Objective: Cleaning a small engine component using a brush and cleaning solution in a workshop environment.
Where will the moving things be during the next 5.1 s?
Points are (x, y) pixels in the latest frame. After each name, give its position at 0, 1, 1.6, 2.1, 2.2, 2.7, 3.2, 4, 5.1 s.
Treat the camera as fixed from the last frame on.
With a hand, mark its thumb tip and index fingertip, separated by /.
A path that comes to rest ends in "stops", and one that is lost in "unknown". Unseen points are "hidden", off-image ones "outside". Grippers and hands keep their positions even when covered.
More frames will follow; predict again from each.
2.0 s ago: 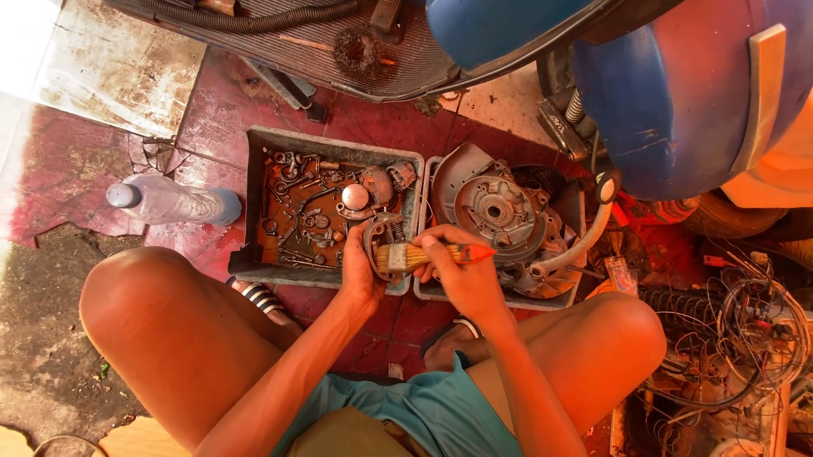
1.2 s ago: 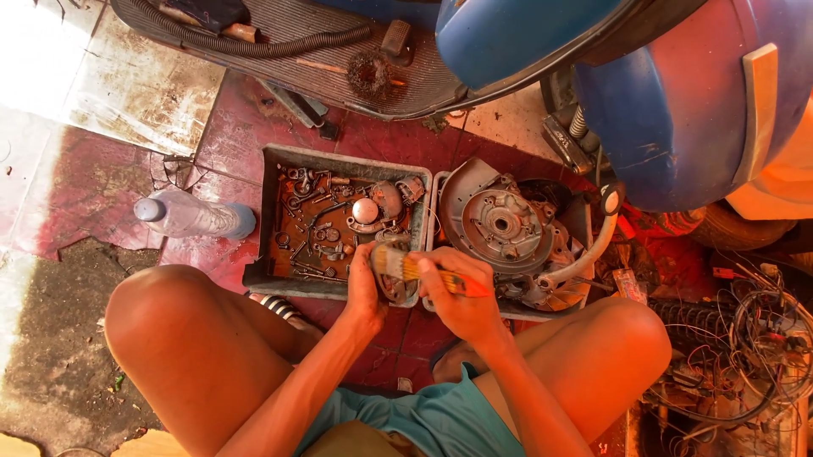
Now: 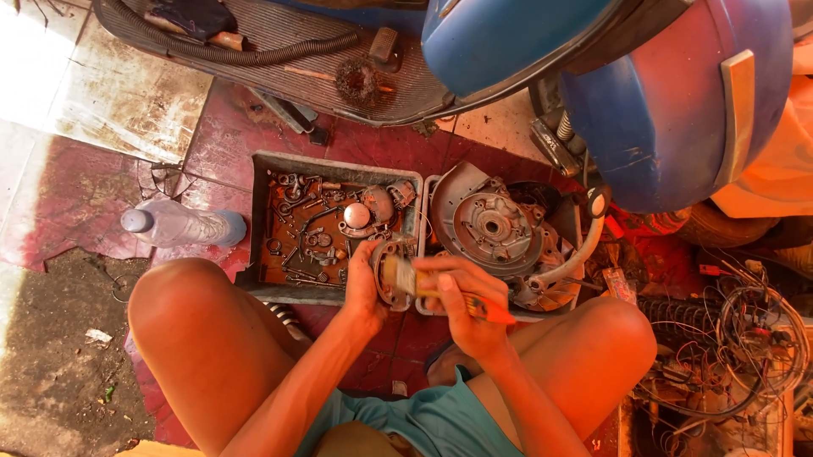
yellow paintbrush with red tip: (447, 292) (436, 291) (431, 293) (440, 299) (444, 299) (447, 279) (434, 276) (437, 282) (438, 285)
small curved metal engine housing: (393, 274) (392, 266) (387, 265) (385, 262) (381, 256) (391, 268) (388, 269) (393, 270) (385, 272)
left hand: (372, 236)/(385, 250) (373, 236)/(382, 247) (365, 233)/(376, 245) (356, 227)/(369, 235) (356, 226)/(369, 238) (367, 234)/(381, 246) (361, 238)/(379, 242) (368, 241)/(381, 240) (359, 244)/(359, 242)
right hand: (442, 272)/(419, 285) (419, 273)/(407, 296) (416, 272)/(404, 296) (423, 278)/(413, 298) (432, 284)/(413, 293) (445, 252)/(420, 274) (428, 254)/(408, 271) (434, 257)/(413, 267) (422, 263)/(408, 279)

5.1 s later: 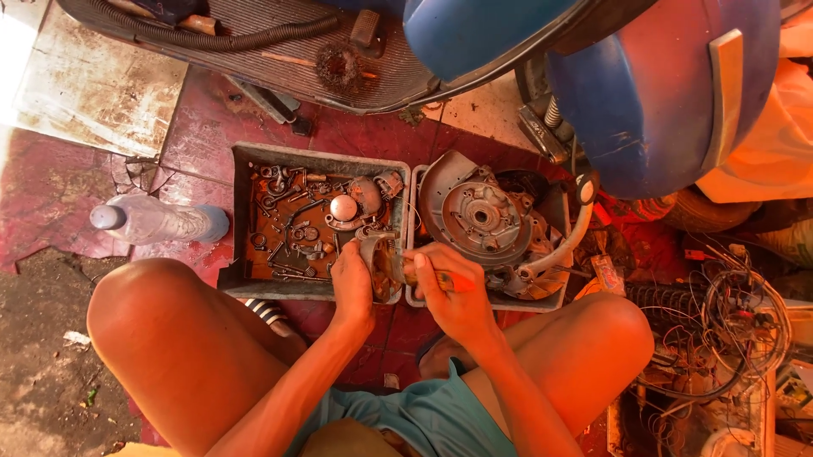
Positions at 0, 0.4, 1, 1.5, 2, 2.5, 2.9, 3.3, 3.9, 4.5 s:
yellow paintbrush with red tip: (433, 275) (427, 267) (432, 263) (416, 270) (426, 271) (437, 270) (432, 277) (429, 272) (431, 280) (435, 276)
left hand: (352, 237)/(352, 234) (351, 236)/(354, 238) (360, 240)/(374, 242) (353, 236)/(372, 248) (352, 232)/(368, 247) (352, 238)/(367, 249) (348, 237)/(366, 242) stops
right hand: (416, 254)/(402, 270) (421, 251)/(403, 263) (436, 241)/(411, 258) (397, 251)/(389, 266) (416, 251)/(402, 263) (429, 249)/(413, 264) (424, 251)/(405, 266) (420, 258)/(403, 264) (414, 260)/(402, 277) (429, 248)/(412, 269)

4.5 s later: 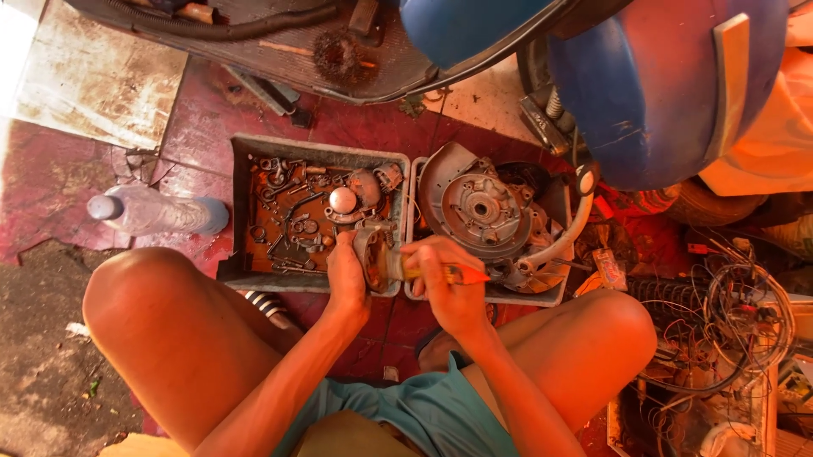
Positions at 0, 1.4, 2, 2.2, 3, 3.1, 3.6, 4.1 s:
left hand: (348, 226)/(364, 234) (353, 234)/(371, 231) (340, 230)/(345, 224) (335, 228)/(352, 231) (327, 219)/(351, 229) (326, 220)/(348, 232) (340, 231)/(355, 234) (350, 233)/(350, 229)
right hand: (423, 242)/(406, 264) (419, 245)/(402, 262) (434, 242)/(406, 260) (431, 239)/(410, 259) (411, 264)/(393, 278) (407, 262)/(393, 281) (434, 244)/(409, 259) (419, 239)/(398, 255)

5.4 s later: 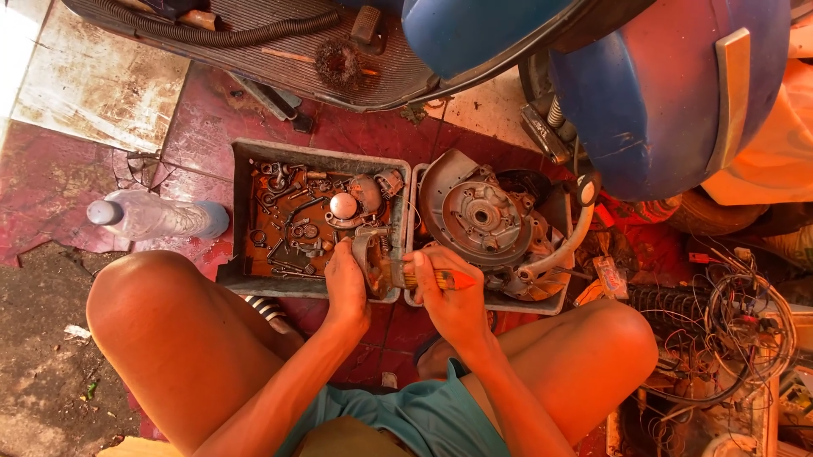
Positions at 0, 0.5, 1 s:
yellow paintbrush with red tip: (424, 275) (438, 276) (441, 277)
right hand: (414, 254)/(404, 276) (434, 248)/(417, 283) (436, 251)/(417, 270)

